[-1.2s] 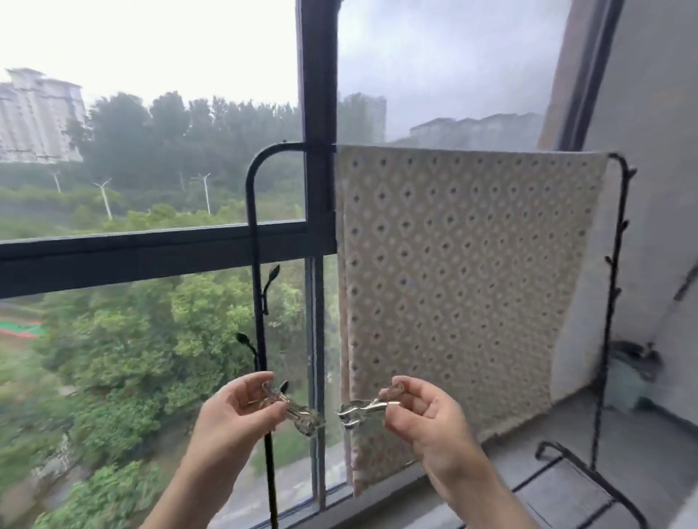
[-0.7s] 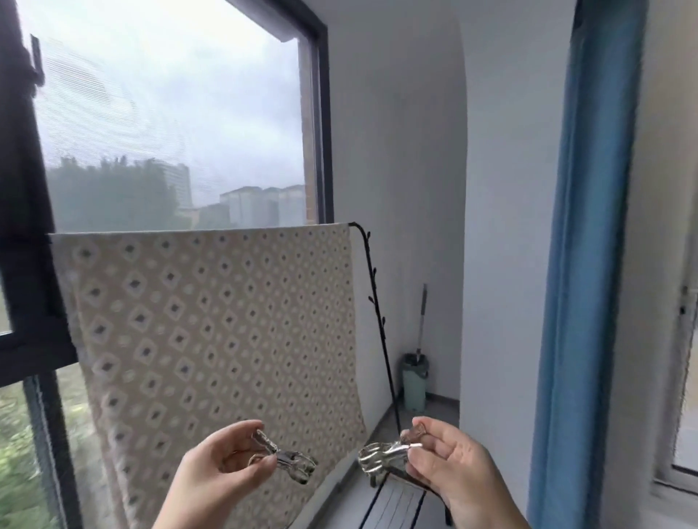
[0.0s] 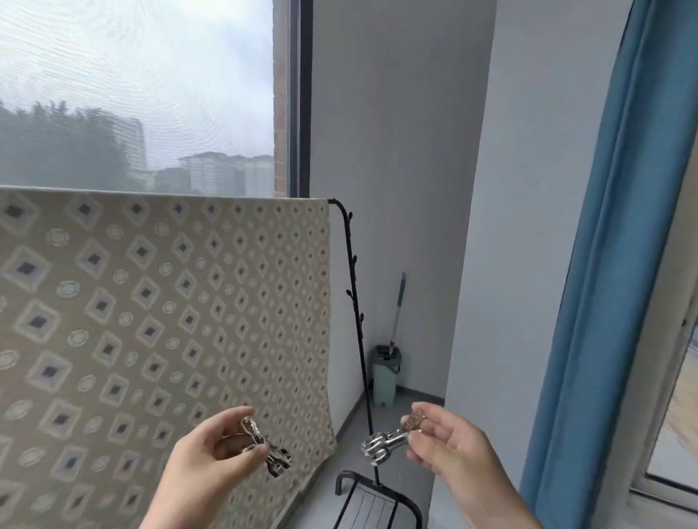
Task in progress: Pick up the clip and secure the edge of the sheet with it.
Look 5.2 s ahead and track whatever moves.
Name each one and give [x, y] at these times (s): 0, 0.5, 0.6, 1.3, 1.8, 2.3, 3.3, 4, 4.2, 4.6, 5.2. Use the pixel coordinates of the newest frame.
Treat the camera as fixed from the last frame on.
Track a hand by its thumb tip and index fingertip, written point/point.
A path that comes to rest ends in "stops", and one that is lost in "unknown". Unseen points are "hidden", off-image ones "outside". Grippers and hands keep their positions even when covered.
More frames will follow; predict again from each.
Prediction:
silver metal clip: [265, 447] [377, 382] [389, 363] [323, 277] [328, 238] [326, 219] [324, 209] [294, 237] [282, 243] [226, 274] [29, 243]
silver metal clip: [393, 437] [443, 381] [457, 365] [369, 265] [339, 194] [324, 190] [339, 195] hidden hidden hidden hidden
left hand: [263, 460]/[262, 422] [390, 387]/[375, 361] [416, 363]/[385, 350] [341, 270]/[334, 274] [342, 236]/[332, 225] [346, 215]/[327, 204] [349, 206]/[323, 193] [327, 219]/[298, 211] [330, 236]/[284, 216] [289, 248]/[222, 235] [112, 221]/[16, 200]
right hand: [398, 452]/[405, 414] [453, 381]/[452, 364] [480, 360]/[462, 355] [386, 259]/[371, 252] [345, 188]/[341, 183] [324, 179]/[322, 177] [339, 181]/[325, 165] [288, 215]/[280, 203] [278, 215]/[265, 200] [226, 222]/[209, 202] [74, 187]/[43, 158]

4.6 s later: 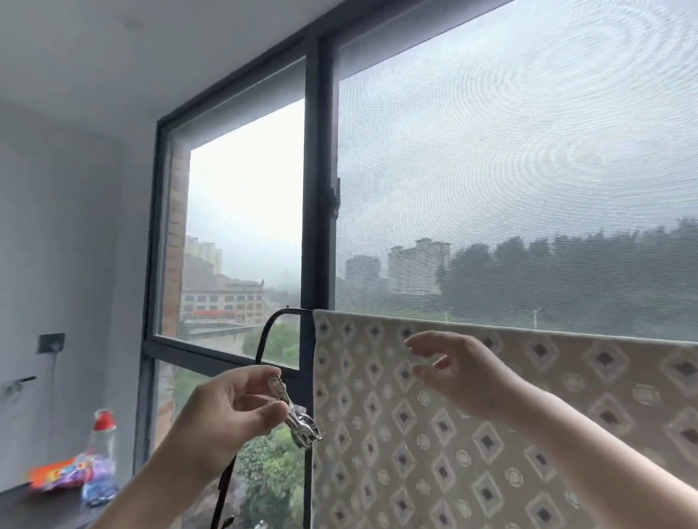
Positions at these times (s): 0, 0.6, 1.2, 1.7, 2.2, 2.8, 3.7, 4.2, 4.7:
silver metal clip: [294, 414] [301, 351] [306, 310] [313, 297] [314, 298] [315, 305] stops
left hand: [298, 416]/[283, 373] [300, 345]/[294, 328] [296, 306]/[301, 292] [308, 288]/[305, 279] [309, 286]/[312, 282] [306, 283]/[308, 268] [312, 319]/[313, 312] [318, 324]/[321, 310] [316, 339]/[318, 316]
right hand: [409, 367]/[401, 340] [370, 319]/[367, 300] [360, 313]/[361, 316] [357, 317]/[358, 318] [347, 313]/[346, 315] [344, 313]/[348, 315] [359, 319]/[362, 316] [365, 320]/[368, 317] [366, 354]/[372, 326]

